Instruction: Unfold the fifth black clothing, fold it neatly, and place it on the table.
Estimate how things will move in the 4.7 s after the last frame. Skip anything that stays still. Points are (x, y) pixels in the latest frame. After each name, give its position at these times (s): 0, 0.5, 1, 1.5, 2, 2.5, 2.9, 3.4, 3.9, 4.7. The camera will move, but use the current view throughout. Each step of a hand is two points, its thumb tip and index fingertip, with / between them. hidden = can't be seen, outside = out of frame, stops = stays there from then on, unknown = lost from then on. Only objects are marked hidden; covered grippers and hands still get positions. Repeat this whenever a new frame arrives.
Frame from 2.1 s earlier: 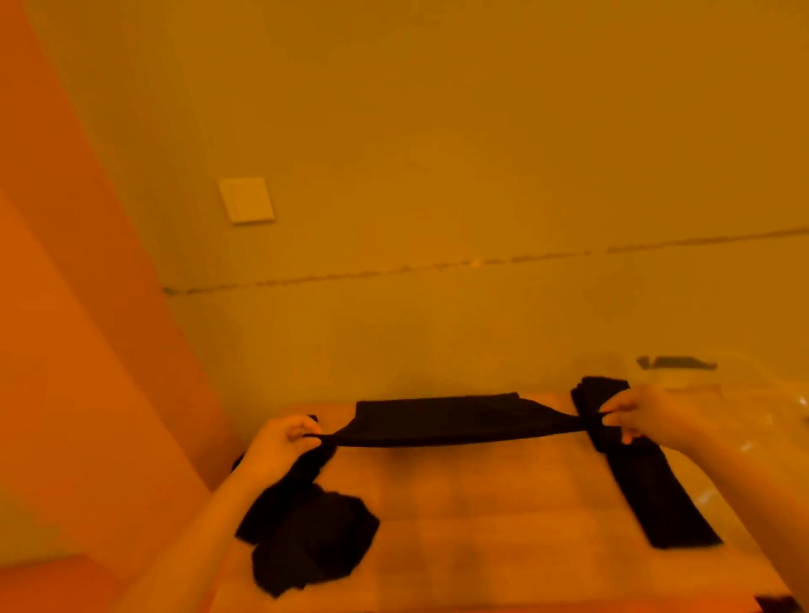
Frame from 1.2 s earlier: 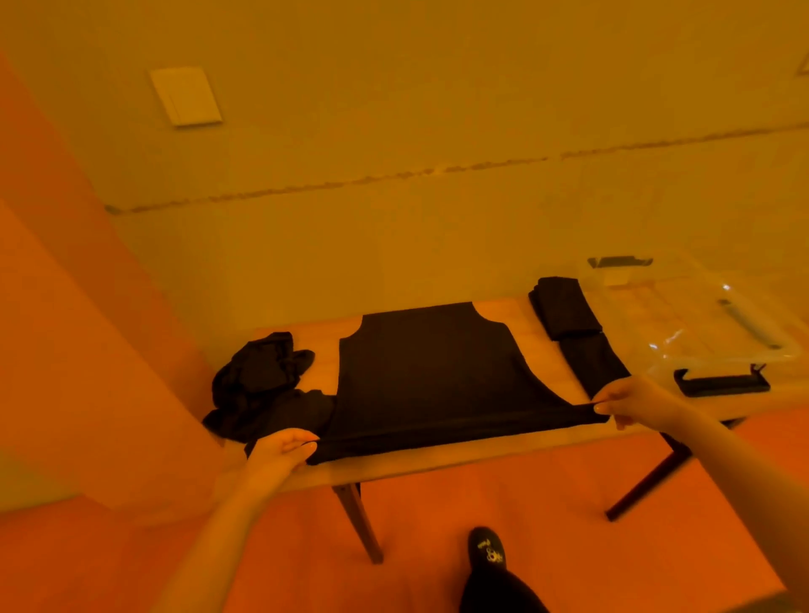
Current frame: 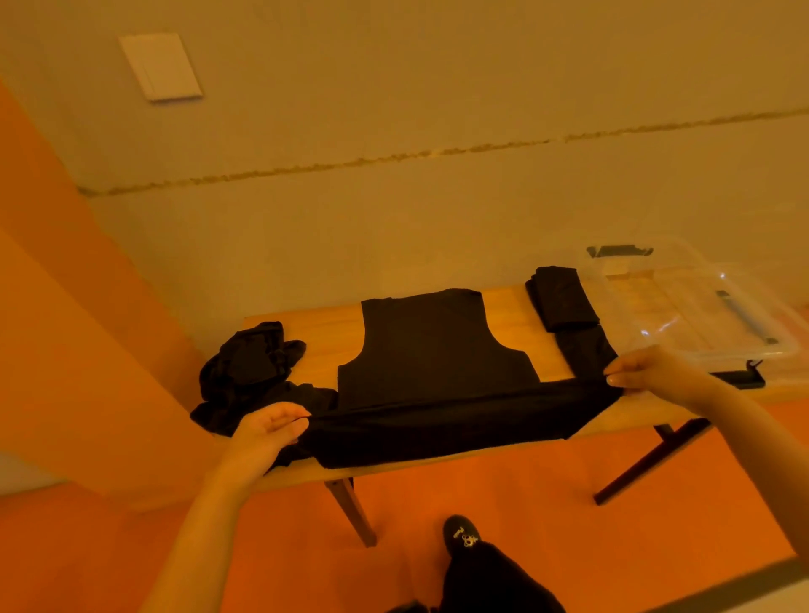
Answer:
black sleeveless top: (439, 386) (438, 389) (442, 413) (441, 374) (438, 367) (442, 372) stops
left hand: (307, 420)/(313, 414) (293, 435)/(302, 434) (299, 461)/(306, 465) (317, 317)/(323, 315) (367, 304)/(353, 292) (391, 366)/(374, 363) (390, 400)/(370, 399) (396, 405)/(377, 399) (400, 410)/(378, 387) (426, 458)/(406, 422)
right hand: (609, 381)/(603, 379) (630, 401)/(608, 397) (636, 413)/(628, 425) (557, 291)/(549, 292) (477, 284)/(482, 274) (474, 324)/(478, 319) (509, 380)/(509, 362) (512, 381)/(514, 368) (515, 391)/(515, 365) (553, 437)/(551, 435)

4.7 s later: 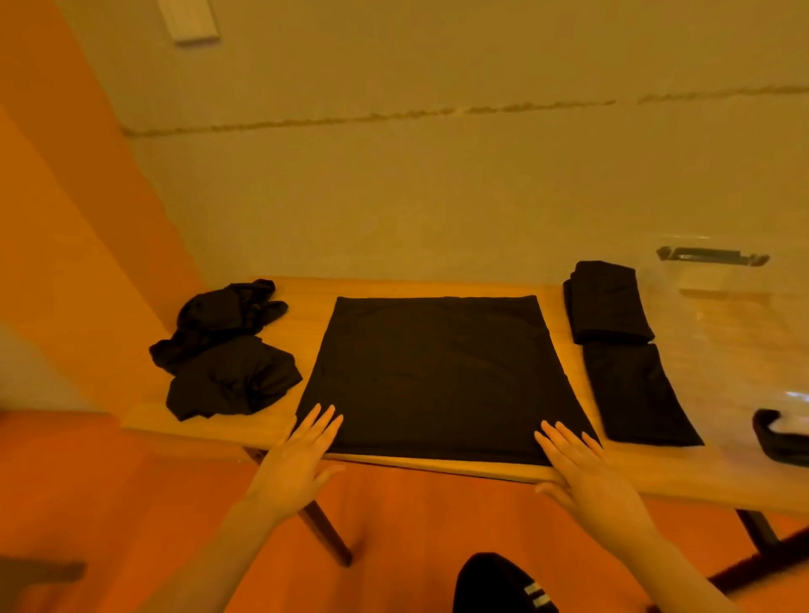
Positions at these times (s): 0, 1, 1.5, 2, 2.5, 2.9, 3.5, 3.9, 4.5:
black sleeveless top: (442, 378) (437, 380) (437, 400) (440, 426) (436, 325) (442, 357) (435, 378) (428, 364) (434, 391)
left hand: (350, 453)/(342, 405) (279, 391)/(285, 385) (289, 410)/(297, 410) (283, 483)/(290, 484) (216, 256)/(228, 248) (182, 194)/(196, 190) (331, 296)/(334, 301) (373, 302)/(360, 285) (338, 466)/(322, 461)
right hand: (533, 477)/(543, 478) (626, 407)/(616, 411) (607, 418)/(601, 419) (611, 489)/(602, 483) (671, 253)/(665, 246) (712, 182)/(695, 177) (533, 286)/(529, 287) (490, 304)/(497, 281) (527, 448)/(528, 415)

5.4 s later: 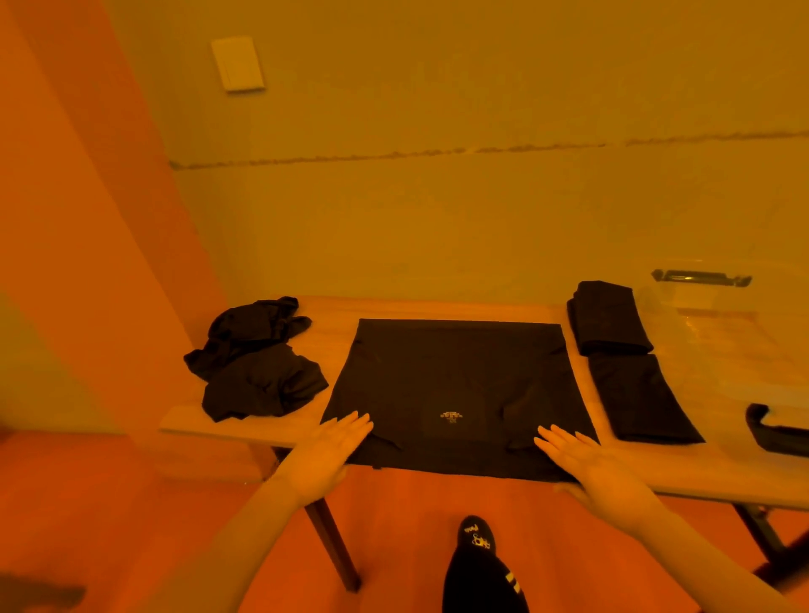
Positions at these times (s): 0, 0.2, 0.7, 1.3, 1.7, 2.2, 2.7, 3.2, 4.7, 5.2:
black sleeveless top: (460, 397) (460, 397) (460, 374) (460, 365) (455, 359) (459, 367) (463, 382) (458, 395) (465, 368) (457, 375)
left hand: (350, 459)/(373, 413) (336, 477)/(362, 434) (353, 384)/(344, 395) (371, 321)/(373, 321) (390, 314)/(381, 304) (400, 338)/(380, 320) (418, 367)/(398, 340) (420, 375)/(408, 344) (458, 344)/(458, 323) (423, 494)/(448, 452)
right hand: (548, 481)/(533, 429) (565, 479)/(534, 441) (564, 387)/(559, 399) (549, 328)/(557, 336) (517, 329)/(517, 312) (507, 365)/(529, 344) (500, 375)/(510, 357) (508, 403)/(527, 387) (483, 364)/(476, 344) (509, 453)/(504, 465)

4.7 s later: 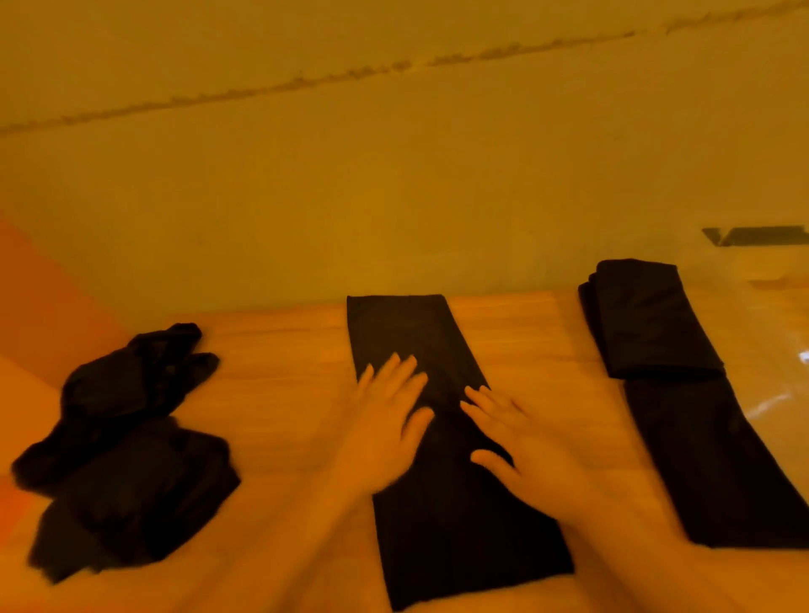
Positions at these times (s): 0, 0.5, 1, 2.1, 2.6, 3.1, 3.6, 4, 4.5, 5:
black sleeveless top: (445, 442) (433, 465) (438, 486) (431, 432) (426, 425) (419, 425) (427, 419) (418, 413) (421, 419) (425, 439)
left hand: (432, 398)/(428, 356) outside/(432, 588) outside (360, 347)/(365, 355) (350, 343)/(354, 350) (360, 336)/(365, 342) (358, 334)/(362, 342) (354, 326)/(357, 332) (433, 371)/(407, 333) (435, 402)/(401, 355)
right hand: (475, 453)/(459, 392) outside/(520, 604) (546, 606)/outside (469, 333)/(470, 347) (464, 323)/(464, 330) (458, 328)/(462, 324) (458, 316)/(459, 319) (457, 315)/(459, 317) (434, 326)/(429, 312) (437, 369)/(447, 331)

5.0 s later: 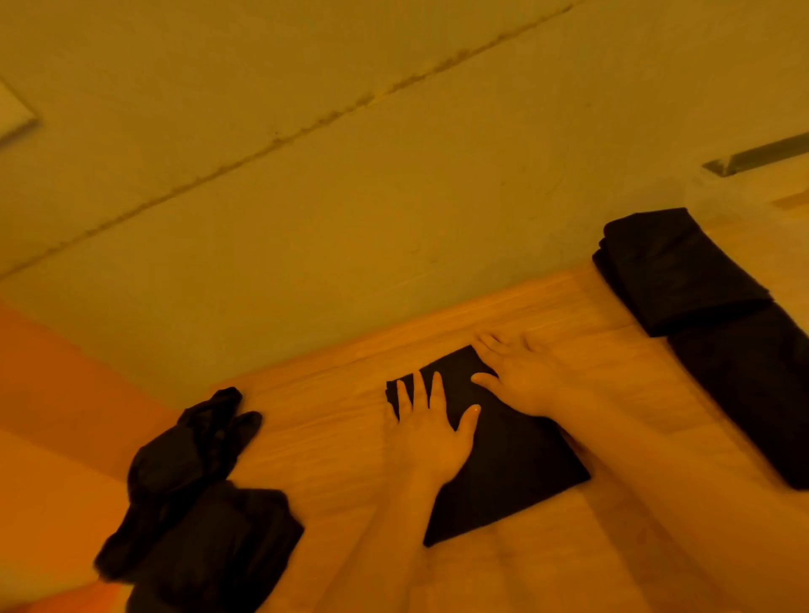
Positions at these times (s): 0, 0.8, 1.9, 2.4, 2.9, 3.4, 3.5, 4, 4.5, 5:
black sleeveless top: (480, 449) (509, 498) (496, 476) (493, 460) (501, 492) (509, 480) (507, 470) (506, 466) (509, 474) (517, 485)
left hand: (476, 403)/(432, 368) (403, 413)/(409, 421) (395, 396)/(392, 396) (468, 457)/(432, 408) outside/(482, 577) (427, 488)/(437, 488) (425, 459)/(439, 454) (423, 467)/(426, 476) (509, 475)/(463, 433) (448, 501)/(411, 505)
right hand: (472, 373)/(472, 333) (508, 374)/(508, 374) (509, 359)/(509, 351) (504, 417)/(513, 356) outside/(576, 608) (572, 463)/(564, 471) (556, 434)/(546, 436) (538, 413)/(555, 412) (524, 496)/(507, 413) (552, 554)/(557, 514)

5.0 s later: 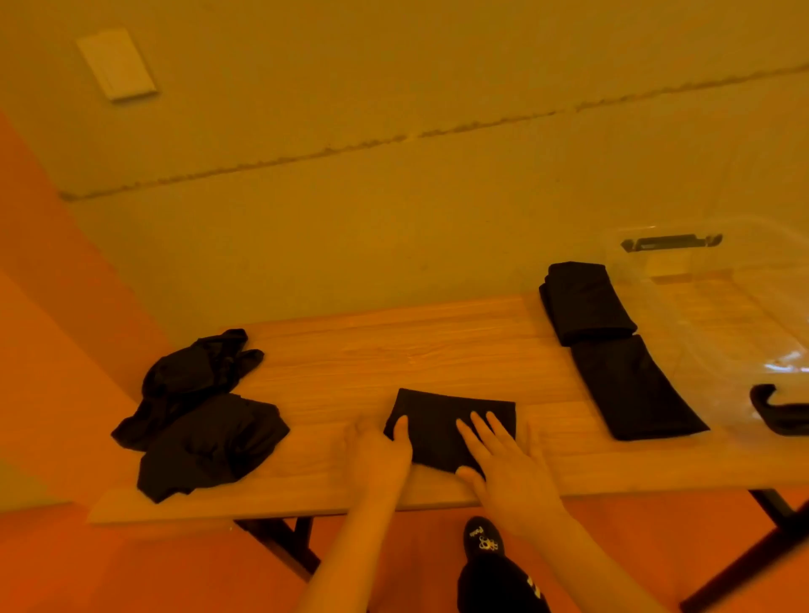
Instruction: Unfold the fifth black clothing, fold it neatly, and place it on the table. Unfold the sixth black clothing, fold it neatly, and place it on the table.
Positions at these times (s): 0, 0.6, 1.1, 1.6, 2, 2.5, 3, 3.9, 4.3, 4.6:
black sleeveless top: (449, 430) (476, 435) (569, 389) (622, 404) (624, 398) (633, 396) (621, 391) (621, 391) hidden hidden
black garment: (211, 445) (211, 445) (211, 445) (211, 445) (211, 445) (211, 445) (211, 445) (211, 445) (240, 453) (262, 410)
left hand: (401, 413)/(373, 420) (474, 409)/(476, 394) (572, 338)/(574, 335) (593, 352)/(565, 336) (609, 370)/(576, 343) (648, 368)/(638, 350) (636, 390)/(615, 351) (350, 464)/(344, 460) (230, 423)/(221, 414) (178, 368)/(170, 378)
right hand: (459, 446)/(470, 443) (501, 432)/(524, 381) (622, 424)/(608, 416) (690, 420)/(693, 411) (689, 409)/(695, 398) (685, 423)/(698, 416) (649, 418)/(653, 422) (347, 436)/(358, 402) (251, 425)/(262, 416) (274, 334)/(269, 336)

